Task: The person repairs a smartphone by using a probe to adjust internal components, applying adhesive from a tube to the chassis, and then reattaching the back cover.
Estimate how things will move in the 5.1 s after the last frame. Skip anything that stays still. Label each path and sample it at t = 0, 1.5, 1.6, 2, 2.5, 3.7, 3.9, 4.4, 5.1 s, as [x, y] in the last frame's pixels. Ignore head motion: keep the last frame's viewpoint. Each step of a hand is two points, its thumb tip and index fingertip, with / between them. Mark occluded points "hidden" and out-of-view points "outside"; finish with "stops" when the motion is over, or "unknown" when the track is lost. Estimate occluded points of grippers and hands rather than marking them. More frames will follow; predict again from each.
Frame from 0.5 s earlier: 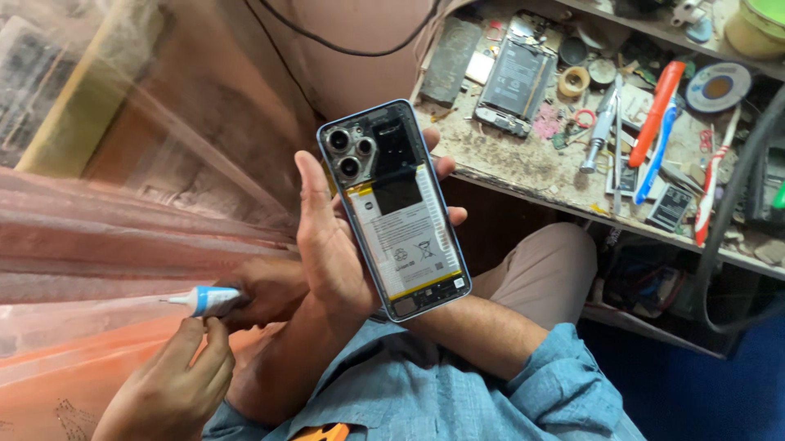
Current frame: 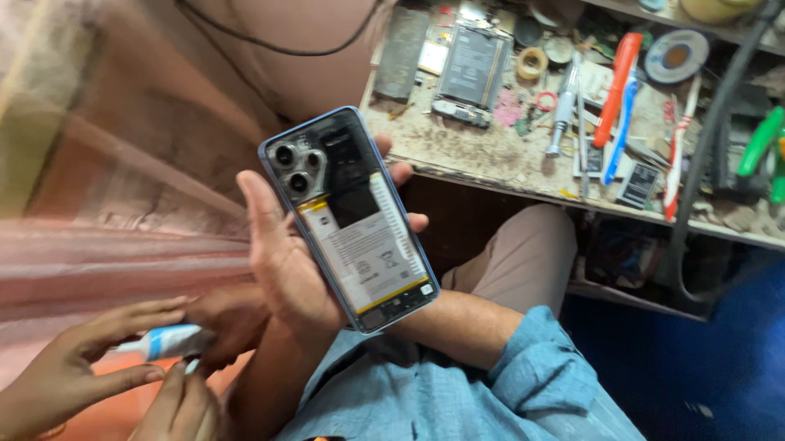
smartphone with exposed battery: [348, 219] [366, 172] [372, 167] [382, 145] [399, 144] [471, 179] [474, 177] [463, 158] [458, 151]
light blue phone back cover: hidden outside outside outside outside [515, 140] [516, 140] [504, 110] [463, 145]
left hand: [230, 182]/[343, 129] [261, 116]/[375, 81] [270, 115]/[378, 82] [281, 89]/[396, 61] [310, 83]/[415, 65] [454, 164]/[520, 128] [473, 164]/[535, 120] [491, 155]/[498, 108] [368, 113]/[466, 63]
right hand: [300, 294]/[302, 286] outside outside outside outside [521, 15]/outside [527, 16]/outside [481, 231]/[531, 125] [456, 247]/[489, 175]

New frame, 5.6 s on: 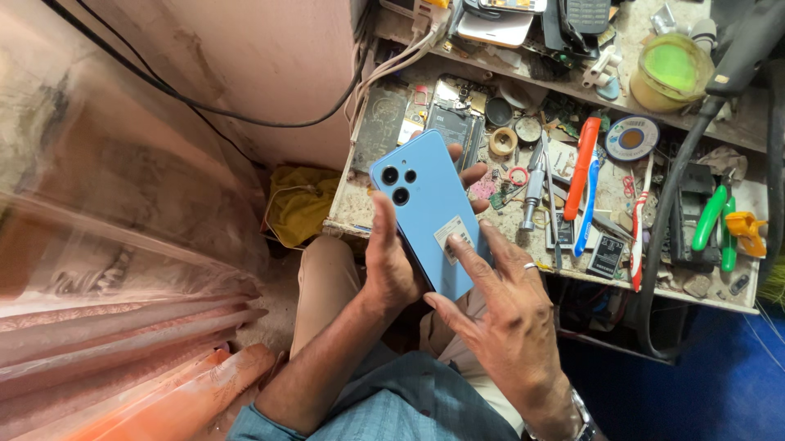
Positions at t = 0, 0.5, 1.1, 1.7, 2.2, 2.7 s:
smartphone with exposed battery: [430, 217] [430, 217] [434, 236] [429, 234] [431, 234] [434, 257]
light blue phone back cover: [433, 214] [430, 216] [434, 236] [429, 234] [431, 234] [434, 257]
left hand: [379, 195]/[445, 144] [424, 211]/[451, 150] [420, 207]/[471, 171] [415, 203]/[460, 179] [422, 200]/[449, 182] [432, 222]/[435, 213]
right hand: [428, 300]/[456, 239] [428, 299]/[454, 238] [474, 283]/[464, 263] [478, 282]/[461, 272] [474, 280]/[455, 274] [468, 279]/[456, 262]

